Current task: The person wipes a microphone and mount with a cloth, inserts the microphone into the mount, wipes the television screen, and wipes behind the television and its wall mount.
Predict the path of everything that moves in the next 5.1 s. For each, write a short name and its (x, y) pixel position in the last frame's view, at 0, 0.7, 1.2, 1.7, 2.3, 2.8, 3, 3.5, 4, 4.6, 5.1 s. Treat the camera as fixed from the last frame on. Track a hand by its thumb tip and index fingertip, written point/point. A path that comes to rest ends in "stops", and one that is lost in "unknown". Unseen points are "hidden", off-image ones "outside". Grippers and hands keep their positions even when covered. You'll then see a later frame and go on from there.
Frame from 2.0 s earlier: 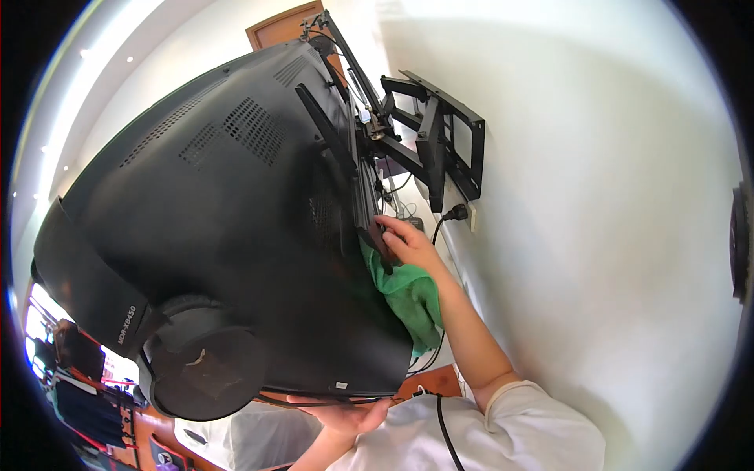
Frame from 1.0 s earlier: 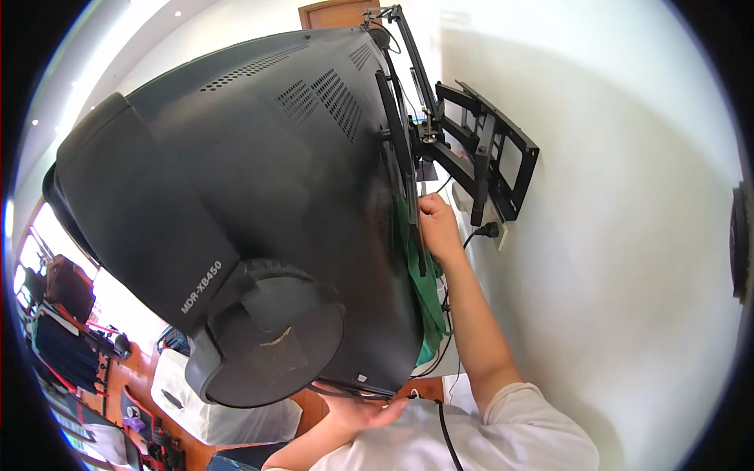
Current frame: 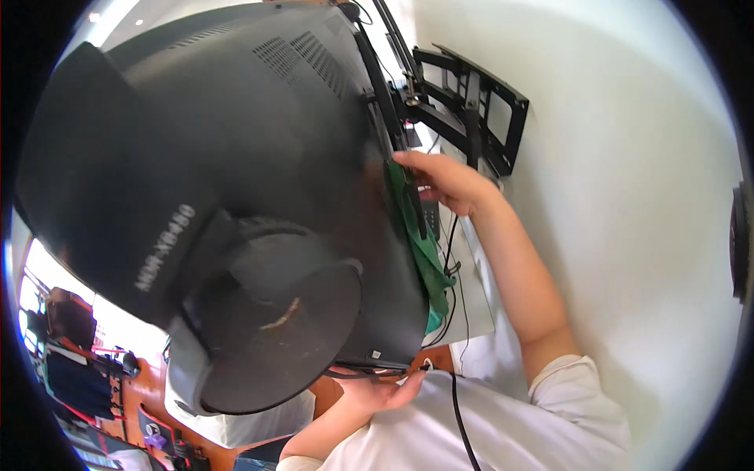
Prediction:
green cleaning cloth: (424, 253) (431, 262) (437, 261) (446, 251) (423, 219) (417, 215) (409, 198) (398, 176) (393, 171) (388, 134) (400, 190)
left hand: (419, 375)/(333, 354) (417, 385)/(317, 360) (400, 417)/(300, 415) (476, 288)/(428, 257) (456, 258)/(422, 228) (453, 249)/(420, 218) (458, 236)/(418, 205) (451, 199)/(424, 185) (438, 192)/(412, 164) (481, 208)/(409, 175) (517, 293)/(463, 225)
right hand: (395, 156)/(394, 170) (391, 180)/(383, 156) (409, 143)/(401, 133) (437, 122)/(415, 122) (401, 138)/(389, 129) (387, 151)/(406, 122) (388, 145)/(411, 115) (407, 129)/(396, 135) (404, 141)/(402, 135) (390, 87)/(385, 89) (387, 123)/(385, 112)

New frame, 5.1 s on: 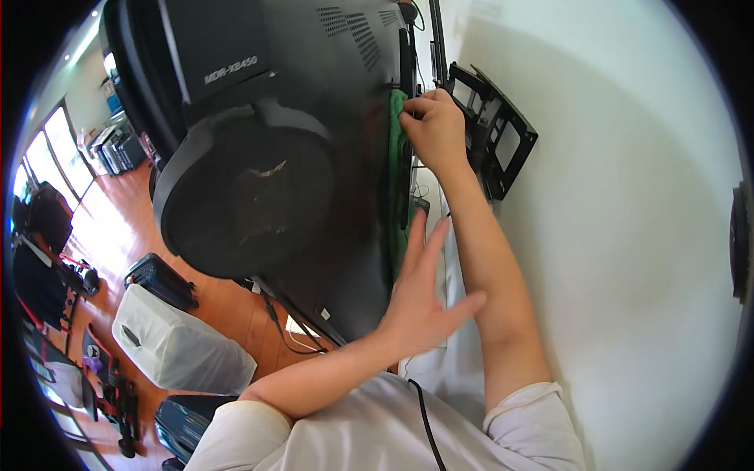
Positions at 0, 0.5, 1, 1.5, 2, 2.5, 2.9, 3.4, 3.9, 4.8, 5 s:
green cleaning cloth: (396, 177) (402, 201) (408, 208) (407, 213) (403, 214) (402, 218) (402, 219) (411, 216) (410, 211) (407, 211) (405, 218)
left hand: (476, 295)/(442, 217) (455, 351)/(467, 275) (450, 351)/(461, 290) (456, 357)/(473, 304) (452, 352)/(468, 300) (454, 347)/(468, 297) (453, 350)/(470, 297) (442, 345)/(453, 293) (442, 345)/(454, 291) (433, 358)/(447, 307) (436, 365)/(453, 317)
right hand: (403, 114)/(405, 105) (401, 112)/(419, 96) (403, 120)/(411, 99) (413, 109)/(402, 103) (407, 110)/(402, 107) (403, 109)/(397, 102) (404, 102)/(395, 95) (416, 91)/(409, 79) (402, 61)/(409, 58) (442, 175)/(443, 162) (409, 225)/(416, 211)

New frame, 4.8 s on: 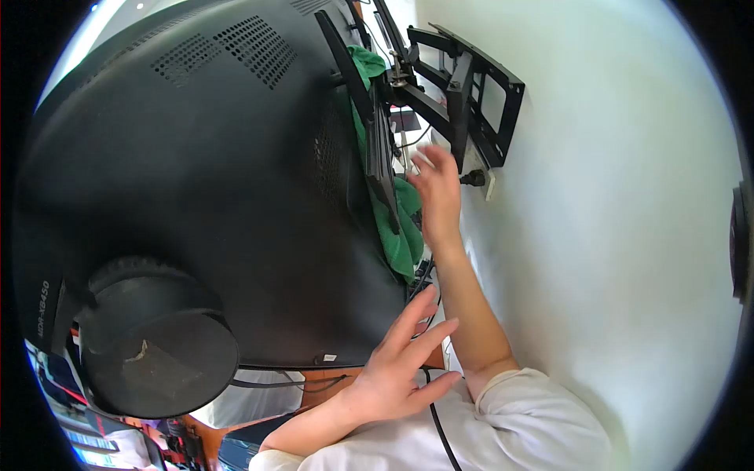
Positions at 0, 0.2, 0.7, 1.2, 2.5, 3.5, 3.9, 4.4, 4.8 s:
green cleaning cloth: (395, 212) (395, 220) (396, 242) (443, 297) (441, 264) (431, 259) (406, 245) (410, 235) (405, 203)
left hand: (452, 377)/(456, 322) (456, 384)/(465, 334) (467, 407)/(488, 360) (477, 424)/(506, 381) (473, 412)/(496, 371) (476, 400)/(498, 358) (467, 397)/(485, 357) (473, 399)/(495, 361) (467, 401)/(487, 361)
right hand: (422, 162)/(422, 144) (402, 225)/(407, 207) (411, 252)/(407, 224) (451, 318)/(438, 296) (422, 253)/(425, 234) (428, 240)/(420, 227) (402, 221)/(408, 200) (404, 193)/(407, 174) (402, 183)/(398, 173)

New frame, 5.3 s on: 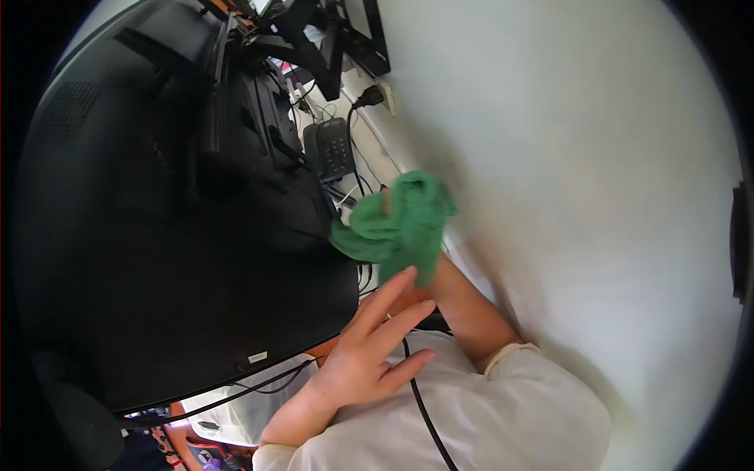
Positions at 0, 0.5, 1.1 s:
green cleaning cloth: (401, 226) (350, 194) (254, 296)
left hand: (425, 353)/(430, 306) (415, 372)/(419, 334) (378, 388)/(364, 356)
right hand: (411, 201)/(391, 196) (314, 228)/(288, 189) (184, 303)/(140, 247)

